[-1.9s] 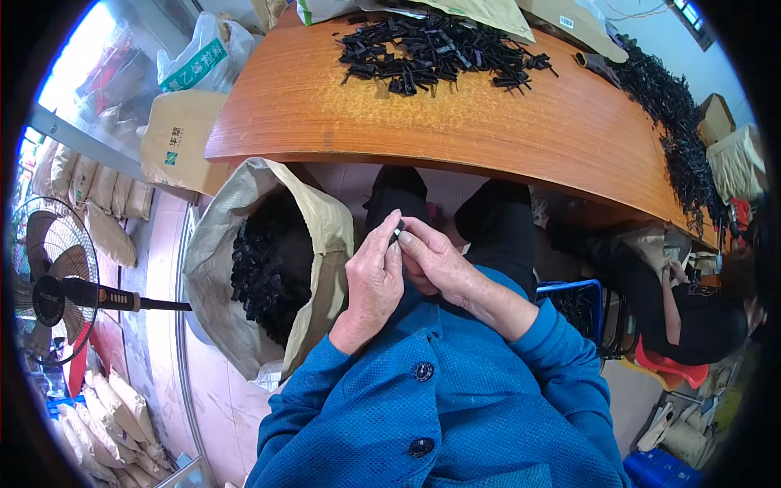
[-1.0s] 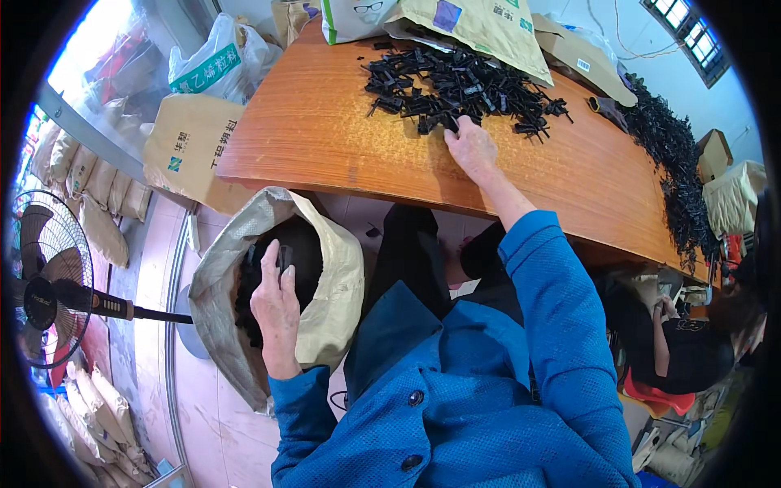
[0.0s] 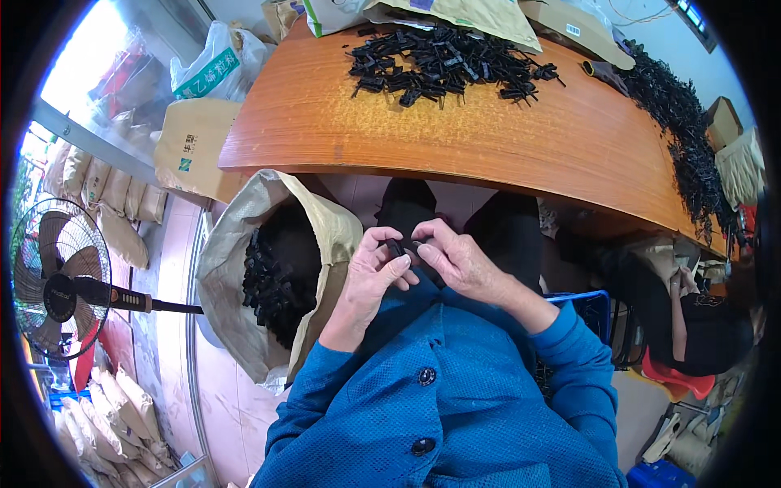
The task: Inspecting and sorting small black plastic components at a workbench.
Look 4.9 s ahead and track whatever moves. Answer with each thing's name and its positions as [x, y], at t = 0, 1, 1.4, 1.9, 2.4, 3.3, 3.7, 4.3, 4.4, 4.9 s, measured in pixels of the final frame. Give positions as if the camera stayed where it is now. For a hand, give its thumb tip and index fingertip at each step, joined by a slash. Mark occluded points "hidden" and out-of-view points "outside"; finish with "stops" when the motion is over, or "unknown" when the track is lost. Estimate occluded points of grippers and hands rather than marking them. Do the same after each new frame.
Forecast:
small metal trimming blade: [416, 244] [401, 247] [433, 231] [431, 236] [408, 246] hidden hidden [422, 230] [424, 238] hidden
small black plastic component: [395, 249] [386, 248] [395, 246] [416, 260] [402, 246] hidden hidden hidden hidden hidden
small black plastic component: [409, 96] [409, 96] [409, 96] [409, 96] [409, 96] [409, 96] [412, 96] [412, 252] [417, 255] [414, 260]
left hand: [408, 261]/[399, 235] [397, 251]/[391, 235] [390, 247]/[396, 223] [423, 272]/[425, 239] [402, 259]/[401, 225] [279, 248]/[274, 223] [284, 259]/[274, 231] [430, 281]/[412, 217] [428, 281]/[415, 227] [423, 275]/[413, 243]
right hand: [419, 252]/[417, 237] [412, 250]/[405, 246] [422, 243]/[415, 239] [419, 251]/[415, 253] [414, 247]/[395, 245] [409, 134]/[409, 113] [422, 89]/[420, 80] [410, 245]/[404, 245] [417, 254]/[410, 255] [428, 256]/[412, 257]

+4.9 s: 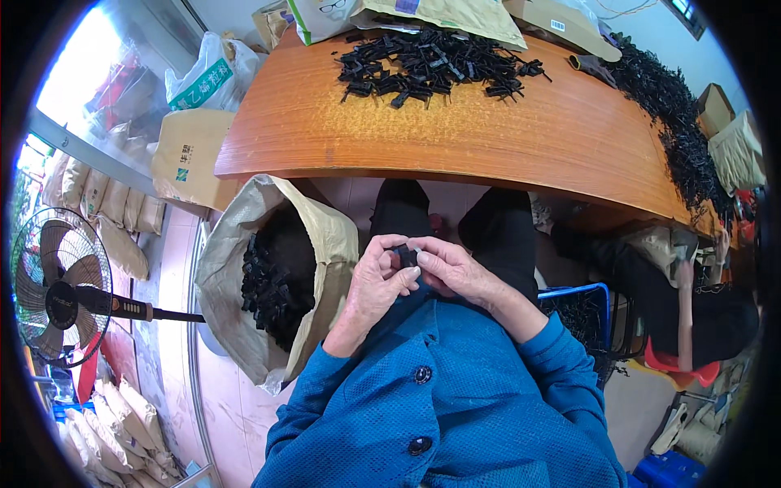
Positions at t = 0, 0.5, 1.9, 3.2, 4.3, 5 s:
small metal trimming blade: hidden hidden [429, 235] [412, 247] hidden hidden
small black plastic component: [420, 93] [420, 93] [420, 93] [420, 93] [420, 93] [406, 121]
left hand: [416, 271]/[406, 240] [407, 268]/[398, 247] [403, 255]/[413, 239] [403, 264]/[406, 231] [256, 253]/[247, 230] [367, 241]/[329, 200]
right hand: [420, 252]/[405, 254] [414, 260]/[410, 262] [422, 245]/[416, 240] [420, 247]/[400, 239] [433, 125]/[430, 116] [420, 137]/[418, 137]

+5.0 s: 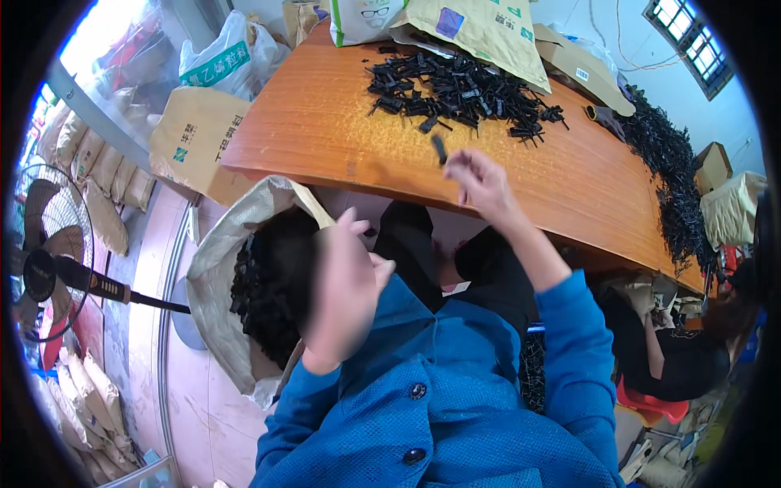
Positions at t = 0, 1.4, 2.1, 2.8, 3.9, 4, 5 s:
small metal trimming blade: hidden hidden [456, 267] [451, 266] [395, 260] [390, 260] hidden
small black plastic component: [428, 124] [428, 124] [428, 124] [428, 124] [428, 124] [428, 124] [444, 139]
small black plastic component: [439, 148] [415, 281] [405, 268] [432, 287] [389, 266] [382, 266] hidden
left hand: [389, 265]/[355, 217] [421, 291]/[422, 272] [403, 267]/[409, 244] [440, 297]/[445, 266] [392, 270]/[397, 245] [385, 270]/[390, 245] [321, 244]/[303, 220]
right hand: [452, 167]/[449, 167] [431, 285]/[424, 287] [444, 278]/[437, 277] [441, 275]/[432, 274] [400, 261]/[384, 256] [395, 260]/[379, 257] [457, 165]/[461, 174]

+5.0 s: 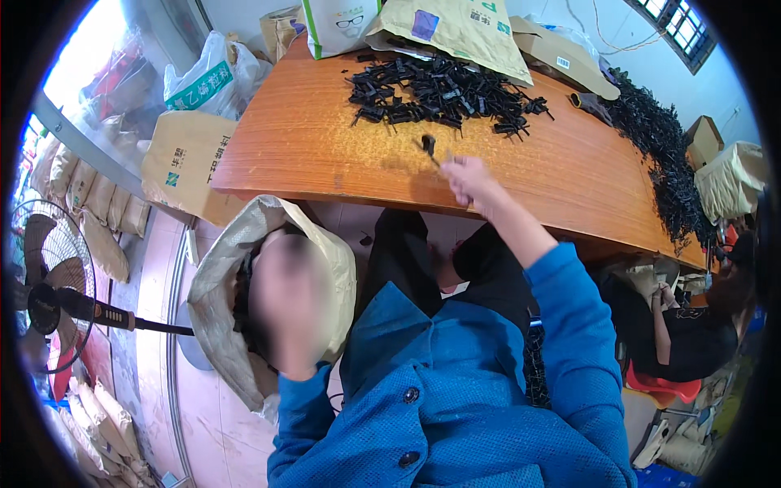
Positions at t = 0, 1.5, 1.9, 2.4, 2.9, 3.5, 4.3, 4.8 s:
small metal trimming blade: hidden [445, 273] [440, 277] [434, 283] [426, 284] [449, 276] hidden hidden
small black plastic component: [428, 145] [446, 286] [432, 282] [438, 286] [426, 287] [429, 301] [420, 299] [415, 296]
left hand: [316, 260]/[296, 238] [436, 302]/[442, 276] [425, 294]/[426, 264] [429, 293]/[434, 267] [421, 293]/[421, 271] [417, 295]/[427, 277] [420, 308]/[420, 282] [415, 303]/[411, 285]
right hand: [444, 169]/[449, 178] [435, 284]/[437, 284] [441, 285]/[423, 273] [441, 286]/[424, 274] [432, 286]/[417, 279] [438, 290]/[435, 289] [434, 295]/[427, 305] [422, 298]/[420, 299]

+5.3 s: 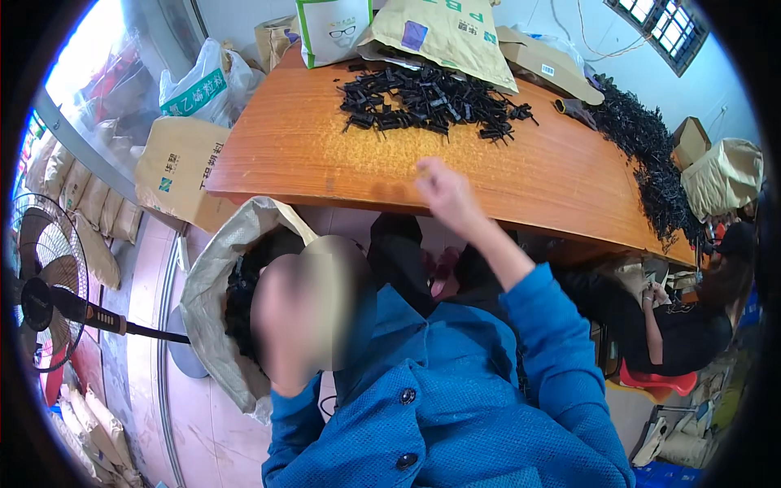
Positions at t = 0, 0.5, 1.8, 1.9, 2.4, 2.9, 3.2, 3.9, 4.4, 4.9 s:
small metal trimming blade: hidden hidden hidden hidden hidden [423, 275] [434, 269] [415, 275] [402, 282] [386, 275]
small black plastic component: [437, 128] [433, 135] [406, 288] [403, 290] [403, 290] [392, 276] [414, 289] [407, 283] [401, 283] [352, 268]
left hand: [305, 280]/[297, 269] [319, 280]/[312, 256] [410, 299]/[409, 275] [410, 299]/[407, 279] [402, 295]/[403, 279] [392, 279]/[391, 258] [409, 286]/[418, 266] [405, 295]/[409, 265] [401, 291]/[404, 263] [355, 277]/[352, 246]
right hand: [423, 186]/[422, 171] [453, 148]/[447, 146] [419, 290]/[414, 296] [416, 292]/[414, 298] [410, 293]/[409, 294] [421, 281]/[411, 283] [426, 281]/[416, 278] [423, 277]/[402, 278] [405, 282]/[390, 277] [360, 266]/[347, 266]

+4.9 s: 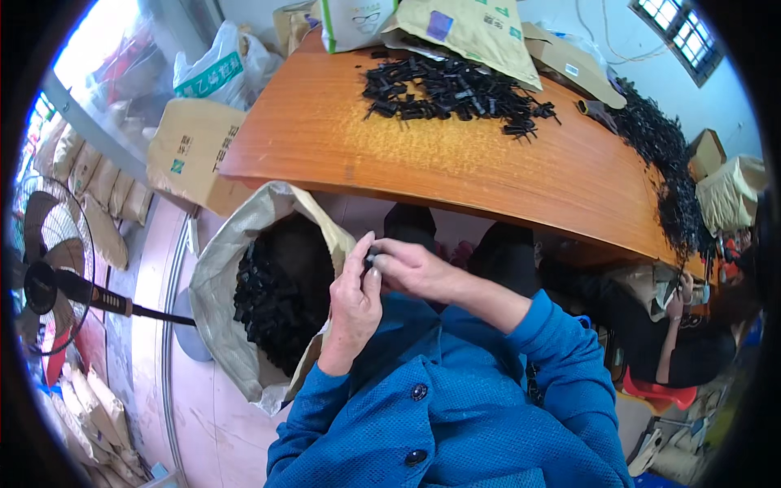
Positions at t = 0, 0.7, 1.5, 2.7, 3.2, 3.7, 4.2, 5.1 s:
small metal trimming blade: [405, 267] [381, 255] hidden hidden hidden hidden [478, 213] [507, 165]
small black plastic component: [370, 259] [378, 254] [288, 252] hidden hidden hidden hidden hidden
small black plastic component: hidden hidden hidden hidden [480, 162] [485, 151] [450, 204] [441, 217]
small black plastic component: hidden hidden hidden hidden [483, 152] [491, 154] [457, 211] [491, 154]
left hand: [372, 268]/[371, 236] [378, 264]/[378, 232] [296, 258]/[284, 233] [294, 253]/[283, 232] [326, 248]/[322, 228] [432, 241]/[431, 214] [457, 213]/[451, 195] [429, 220]/[431, 220]
right hand: [378, 257]/[364, 256] [386, 253]/[368, 251] [388, 120]/[379, 103] [505, 128]/[511, 118] [510, 150]/[516, 152] [496, 163]/[497, 166] [467, 222]/[468, 227] [491, 172]/[491, 175]

